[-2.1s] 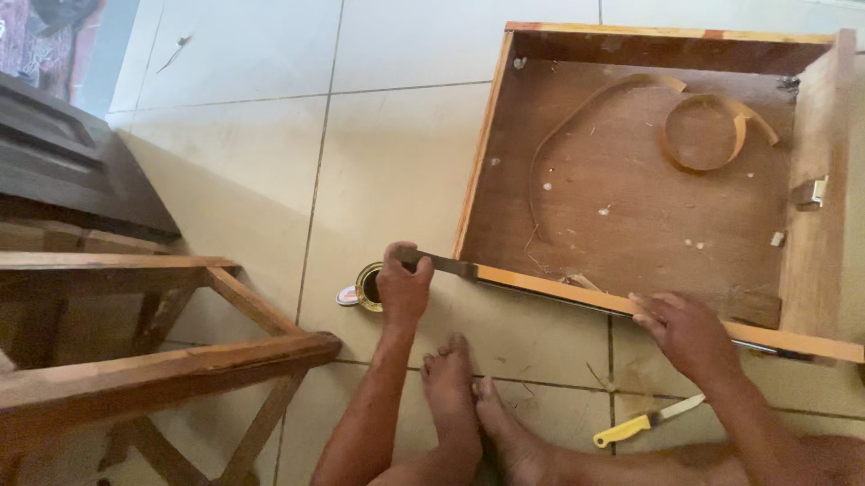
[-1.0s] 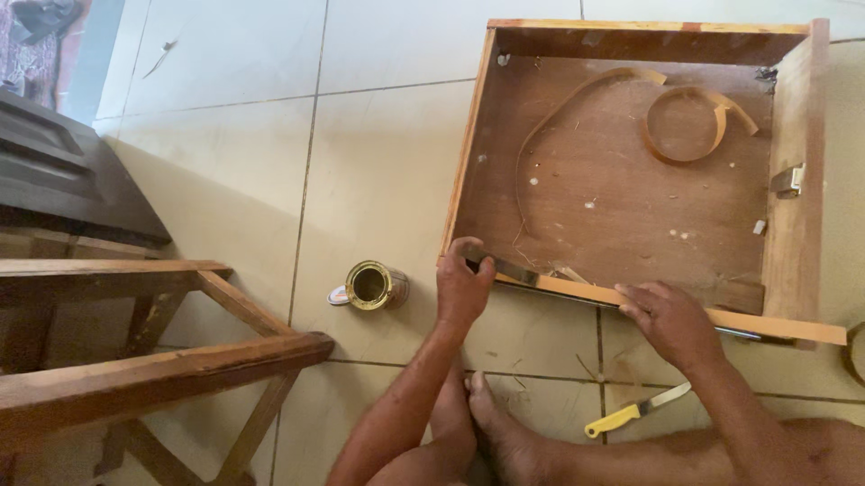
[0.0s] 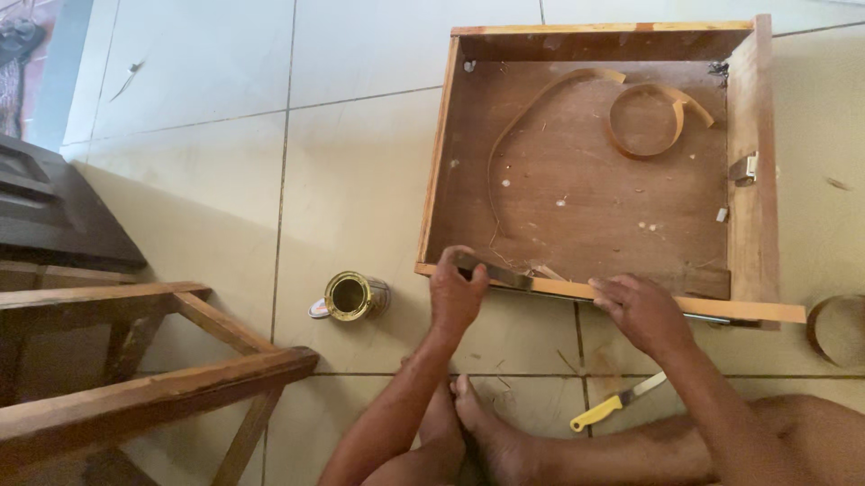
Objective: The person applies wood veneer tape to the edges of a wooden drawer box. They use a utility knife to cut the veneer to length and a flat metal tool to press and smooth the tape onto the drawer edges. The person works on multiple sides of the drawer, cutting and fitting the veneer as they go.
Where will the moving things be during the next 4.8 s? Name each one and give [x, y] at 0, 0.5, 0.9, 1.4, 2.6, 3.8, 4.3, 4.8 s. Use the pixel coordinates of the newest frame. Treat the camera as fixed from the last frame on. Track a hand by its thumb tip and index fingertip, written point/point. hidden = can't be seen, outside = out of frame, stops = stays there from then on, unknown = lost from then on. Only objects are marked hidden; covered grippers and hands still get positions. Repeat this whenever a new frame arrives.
flat metal tool: [493, 273] [488, 279] [491, 267] [504, 268] [488, 282] [329, 299] [289, 317] [309, 324]
left hand: [480, 266]/[468, 254] [472, 273]/[461, 261] [478, 260]/[466, 248] [490, 262]/[477, 251] [475, 274]/[464, 264] [323, 301]/[313, 295] [282, 321]/[273, 314] [293, 328]/[286, 321]

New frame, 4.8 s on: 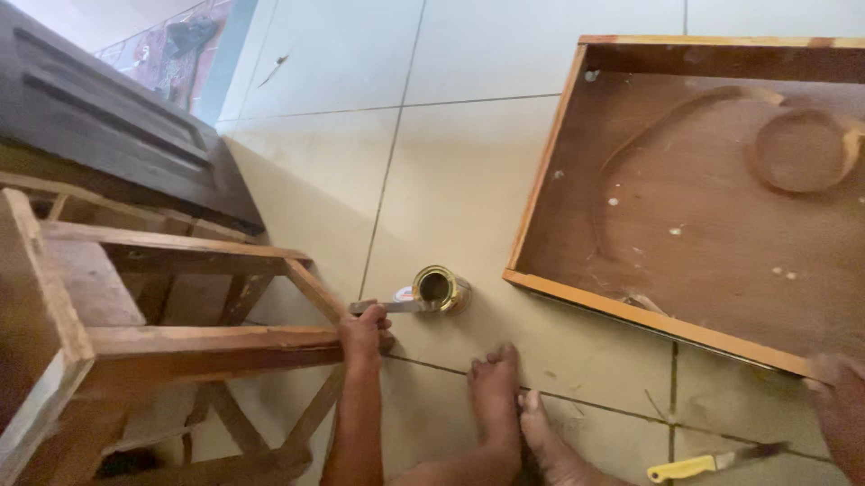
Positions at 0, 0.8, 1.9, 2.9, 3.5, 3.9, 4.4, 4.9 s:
flat metal tool: [395, 306] [580, 243] [607, 301] [561, 292] [578, 296] [655, 318] [699, 333] [683, 320]
left hand: [381, 307]/[375, 300] [562, 232]/[558, 221] [594, 296]/[584, 287] [549, 289]/[542, 283] [566, 292]/[556, 283] [633, 310]/[623, 301] [678, 324]/[666, 314] [669, 314]/[658, 307]
right hand: [805, 399]/[818, 373] [808, 380]/[830, 357] [808, 379]/[826, 357] [799, 378]/[816, 359] [798, 377]/[813, 358] [800, 378]/[818, 358] stops

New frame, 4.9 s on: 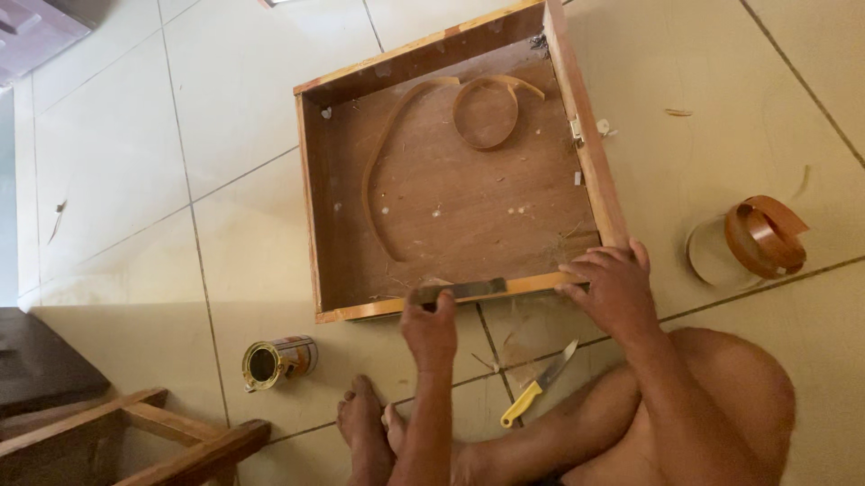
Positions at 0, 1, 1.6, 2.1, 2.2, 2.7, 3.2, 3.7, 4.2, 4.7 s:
flat metal tool: [459, 290] [468, 293] [468, 292] [472, 291] [482, 289] [479, 290] [492, 294] [498, 296] [516, 294] [538, 280]
left hand: [445, 291]/[440, 289] [455, 293]/[447, 289] [456, 291]/[448, 289] [461, 292]/[453, 291] [469, 289]/[461, 287] [467, 290]/[459, 289] [480, 293]/[472, 292] [485, 296]/[474, 294] [497, 295]/[486, 291] [520, 280]/[512, 279]
right hand: [562, 290]/[567, 267] [577, 286]/[569, 258] [612, 269]/[616, 255] [619, 263]/[621, 253] [619, 263]/[621, 253] [622, 264]/[623, 253] [624, 264]/[623, 254] [625, 265]/[625, 254] stops

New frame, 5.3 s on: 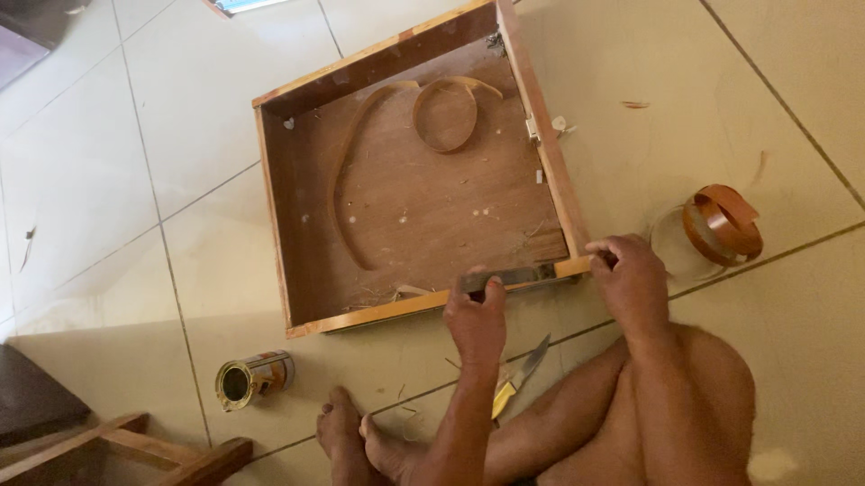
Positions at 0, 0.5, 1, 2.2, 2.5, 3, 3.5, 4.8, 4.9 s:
flat metal tool: [510, 277] [540, 290] [572, 322] [503, 284] [490, 291] [521, 280] [524, 280] [535, 274] [541, 273]
left hand: [494, 280]/[487, 273] [529, 307]/[526, 292] [567, 356]/[578, 335] [480, 285]/[477, 275] [471, 292]/[466, 287] [500, 279]/[498, 277] [503, 280]/[498, 276] [515, 274]/[512, 270] [519, 271]/[517, 269]

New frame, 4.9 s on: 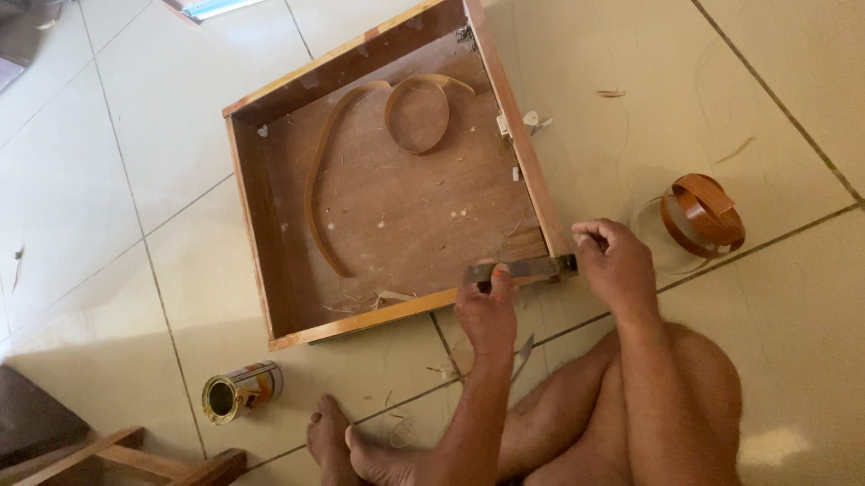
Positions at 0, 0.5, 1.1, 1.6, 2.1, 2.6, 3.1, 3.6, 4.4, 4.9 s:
flat metal tool: [522, 270] [509, 270] [502, 276] [488, 290] [221, 340] outside [171, 474] [197, 452] [192, 441] [192, 441]
shallow wooden drawer: [392, 178] [392, 178] [392, 178] [392, 178] [392, 178] [392, 178] [392, 178] [392, 178] [375, 230] [385, 243]
left hand: [499, 269]/[497, 266] [486, 270]/[483, 268] [481, 277]/[478, 275] [466, 292]/[463, 289] [188, 344]/[199, 343] [10, 444]/[13, 422] [181, 470]/[179, 464] [204, 464]/[213, 456] unknown
right hand: [580, 237]/[580, 227] [576, 242]/[576, 229] [575, 244]/[575, 230] [576, 245]/[577, 230] [601, 238]/[606, 226] [420, 382]/[414, 365] [423, 438]/[418, 427] [442, 405]/[435, 393] [322, 357]/[297, 346] [370, 376]/[334, 355]

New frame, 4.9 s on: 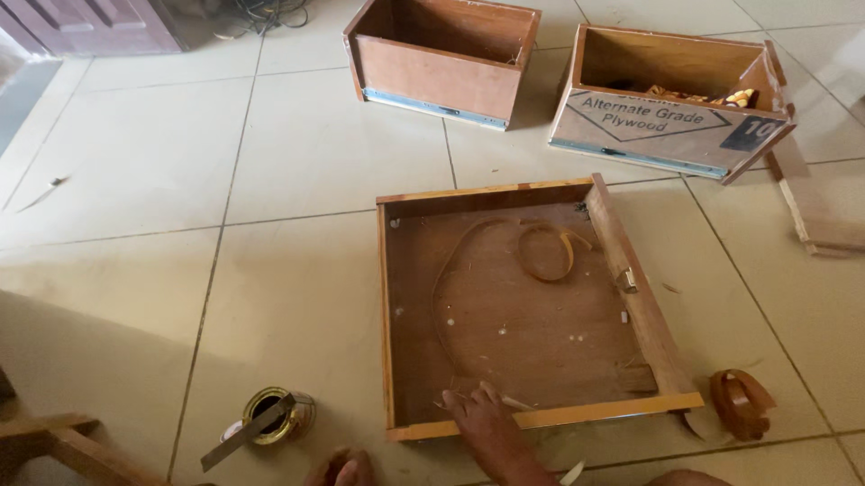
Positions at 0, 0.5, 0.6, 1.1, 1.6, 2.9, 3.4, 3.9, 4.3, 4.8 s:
shallow wooden drawer: [520, 313] [519, 308] [519, 304] [527, 309] [499, 322] [487, 306] stops
coiled short veneer strip: [546, 252] [546, 252] [546, 252] [546, 252] [546, 252] [469, 253] [469, 253] [485, 305] [426, 344] [471, 347]
left hand: [358, 462]/[355, 452] [387, 358]/[400, 346] [393, 358]/[400, 349] [397, 377]/[403, 360] [454, 454]/[449, 434] [383, 399]/[390, 397] [401, 393]/[406, 390] [424, 363]/[417, 327] [456, 372]/[463, 337] [479, 409]/[483, 363]
right hand: [473, 423]/[446, 390] [590, 438]/[615, 414] [599, 445]/[612, 427] [632, 446]/[616, 439] [654, 346]/[626, 349] [463, 227]/[468, 225] [493, 234]/[497, 236] [545, 260]/[558, 247] [513, 318]/[530, 287] [539, 351]/[549, 327]

